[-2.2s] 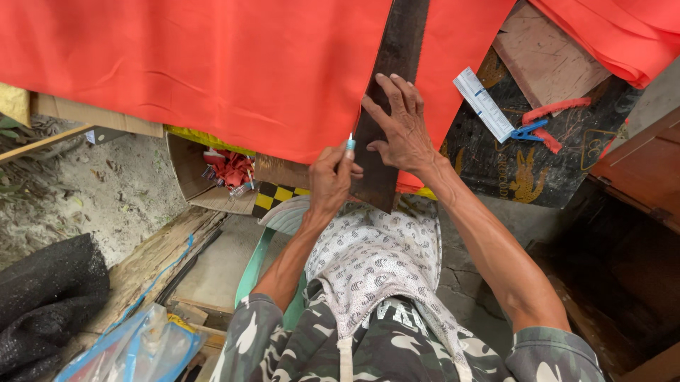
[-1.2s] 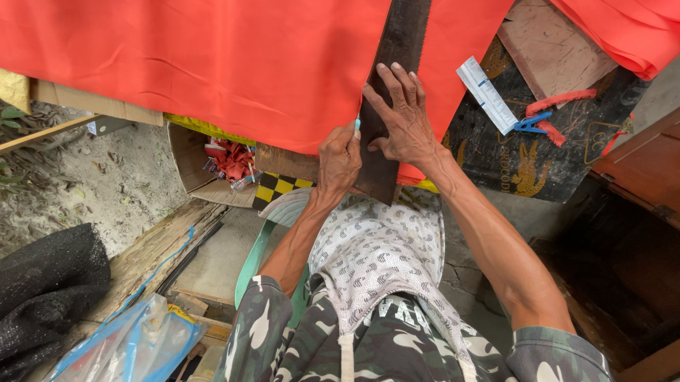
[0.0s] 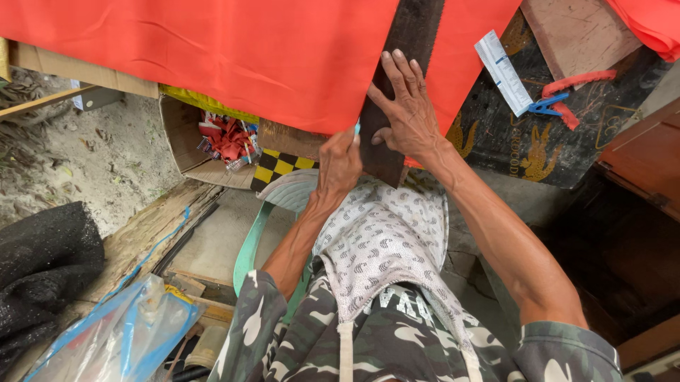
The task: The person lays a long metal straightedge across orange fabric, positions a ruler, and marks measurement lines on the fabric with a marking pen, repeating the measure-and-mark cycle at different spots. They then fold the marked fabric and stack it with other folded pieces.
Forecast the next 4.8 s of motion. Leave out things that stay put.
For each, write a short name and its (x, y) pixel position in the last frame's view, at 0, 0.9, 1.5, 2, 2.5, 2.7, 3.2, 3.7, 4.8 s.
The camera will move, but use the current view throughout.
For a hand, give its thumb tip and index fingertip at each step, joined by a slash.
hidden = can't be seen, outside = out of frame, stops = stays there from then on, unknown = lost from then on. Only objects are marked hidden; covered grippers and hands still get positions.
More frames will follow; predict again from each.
dark metal saw-blade straightedge: (404, 58) (405, 56) (408, 56) (414, 51) (370, 32) (330, 5) outside outside (333, 15)
light blue pen-like tool: (357, 132) (332, 183) (348, 171) (341, 169) (288, 156) (268, 145) (272, 114) (301, 75) (303, 90)
short white ruler: (504, 73) (504, 73) (504, 73) (504, 73) (496, 68) (496, 83) (507, 100) stops
narrow folded orange fabric piece: (467, 37) (467, 37) (467, 37) (467, 37) (467, 37) (467, 37) (467, 17) (469, 5) (542, 38)
left hand: (354, 140)/(354, 120) (345, 182)/(336, 172) (378, 176)/(347, 161) (372, 176)/(360, 168) (318, 157)/(313, 148) (297, 144)/(291, 136) (292, 105)/(285, 103) (315, 62)/(298, 47) outside
right hand: (373, 141)/(360, 86) (397, 133)/(396, 104) (403, 157)/(412, 118) (411, 152)/(423, 114) (500, 82)/(515, 62) (510, 89)/(520, 74) outside outside outside

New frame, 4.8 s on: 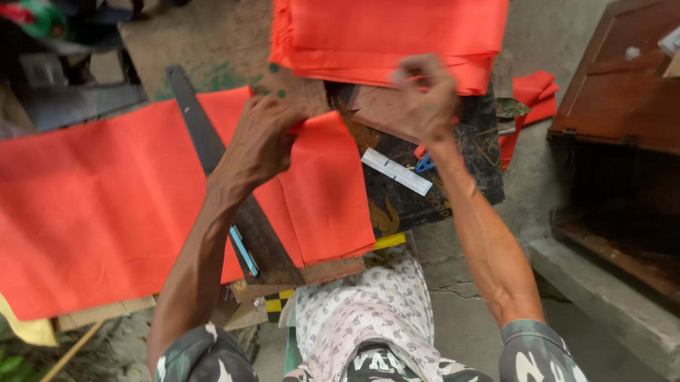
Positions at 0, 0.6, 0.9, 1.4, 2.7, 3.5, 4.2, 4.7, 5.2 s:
narrow folded orange fabric piece: (324, 189) (360, 195) (364, 195) (364, 197) (362, 196) (359, 195) (349, 196) (335, 189) (356, 128)
stack of folded orange fabric: (388, 32) (394, 13) (390, 17) (396, 17) (390, 17) (390, 16) (387, 18) (398, 65) (398, 65)
left hand: (290, 136)/(304, 120) (312, 147)/(324, 128) (316, 145)/(328, 127) (318, 145)/(329, 127) (318, 140)/(328, 121) (320, 139)/(329, 121) (309, 141)/(321, 122) (327, 120)/(344, 91) (325, 163)/(322, 132)
right hand: (401, 75)/(407, 69) (472, 38)/(476, 42) (489, 46)/(496, 40) (477, 47)/(481, 47) (479, 56)/(492, 56) (462, 46)/(465, 46) (494, 44)/(510, 37) (343, 118)/(340, 103) (392, 81)/(397, 72)

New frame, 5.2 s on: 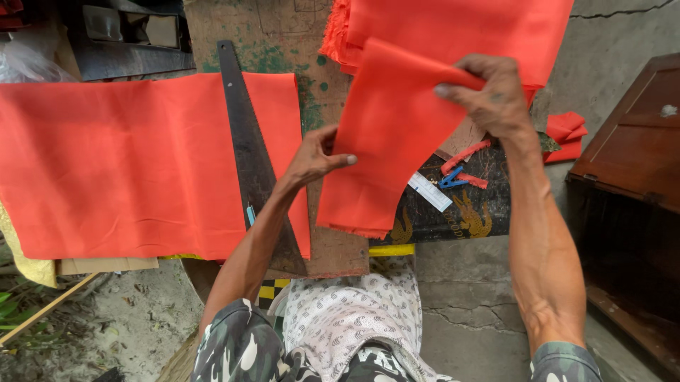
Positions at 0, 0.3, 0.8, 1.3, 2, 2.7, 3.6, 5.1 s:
dark metal saw-blade straightedge: (253, 159) (253, 159) (253, 159) (253, 159) (253, 159) (251, 176) (214, 203) (189, 192)
light blue pen-like tool: (251, 216) (251, 216) (251, 216) (251, 216) (251, 216) (241, 235) (207, 283) (170, 272)
narrow folded orange fabric piece: (391, 133) (451, 89) (463, 23) (456, 27) (445, 44) stops
left hand: (358, 160)/(358, 130) (364, 163)/(361, 157) outside unknown
right hand: (440, 93)/(447, 85) (522, 57)/(532, 42) (549, 52)/(562, 36) (530, 70)/(555, 52) (292, 202)/(285, 181) (282, 205)/(269, 169) (281, 204)/(271, 170) (263, 97)/(264, 94)

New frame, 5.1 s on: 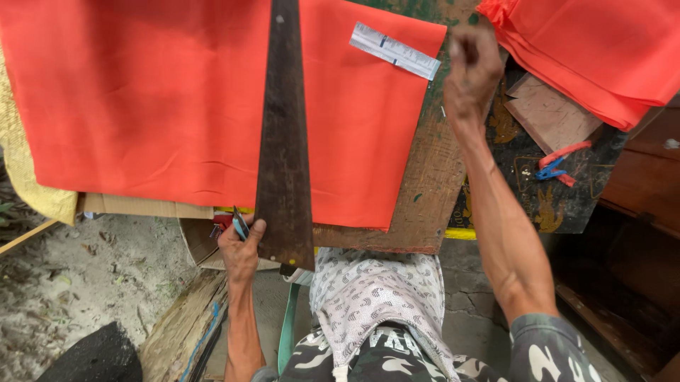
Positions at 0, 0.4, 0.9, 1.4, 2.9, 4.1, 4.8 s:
dark metal saw-blade straightedge: (284, 138) (310, 153) (317, 145) (318, 147) (339, 137) (343, 131) (344, 132)
light blue pen-like tool: (240, 226) (257, 244) (267, 237) (270, 236) (295, 225) (296, 219) (298, 216)
short white ruler: (394, 51) (396, 51) (395, 40) (418, 23) (391, 37) stops
left hand: (261, 222)/(259, 218) (278, 240)/(277, 235) (286, 233)/(281, 229) (288, 231)/(285, 230) (313, 221)/(308, 220) (315, 213)/(313, 216) (317, 212)/(314, 215)
right hand: (447, 44)/(447, 41) (431, 73)/(444, 61) (440, 52)/(454, 31) (458, 46)/(470, 18) (434, 37)/(462, 19) stops

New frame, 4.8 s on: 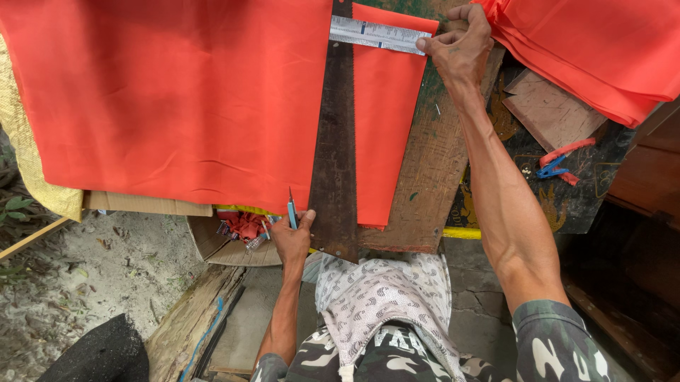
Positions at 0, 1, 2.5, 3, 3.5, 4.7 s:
light blue pen-like tool: (292, 214) (293, 216) (292, 213) (291, 212) (257, 121) (311, 18)
left hand: (311, 211)/(308, 214) (311, 212)/(309, 215) (310, 211)/(307, 217) (308, 211)/(306, 218) (283, 118)/(279, 132) (330, 30)/(323, 41)
right hand: (421, 36)/(449, 12) (423, 37)/(451, 12) (403, 63)/(413, 44) (357, 93)/(404, 36) (355, 94)/(408, 34) (366, 94)/(403, 50)

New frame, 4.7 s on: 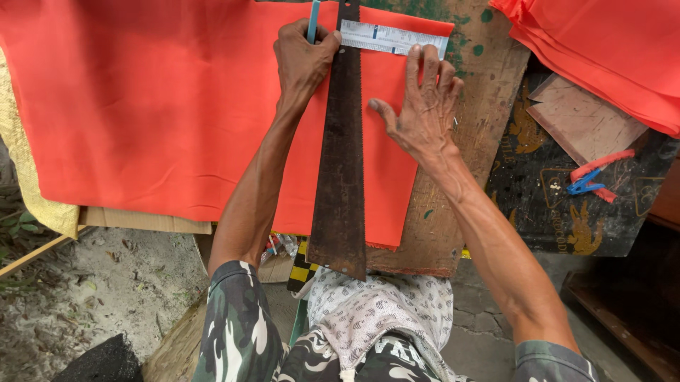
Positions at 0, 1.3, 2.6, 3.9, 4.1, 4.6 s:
dark metal saw-blade straightedge: (342, 143) (342, 179) (336, 193) (339, 188) (338, 192) (341, 185)
light blue pen-like tool: (313, 21) (319, 203) (286, 230) (297, 279) (292, 240) (309, 225)
short white ruler: (393, 40) (363, 225) (357, 231) (356, 232) (356, 232) (360, 235)
left hand: (334, 33)/(328, 46) (340, 222)/(338, 216) (306, 239)/(296, 235) (314, 273)/(305, 255) (311, 241)/(306, 236) (324, 228)/(320, 234)
right hand: (374, 103)/(415, 53) (415, 223)/(412, 223) (393, 243)/(394, 239) (393, 242)/(382, 238) (396, 244)/(383, 239) (398, 243)/(388, 239)

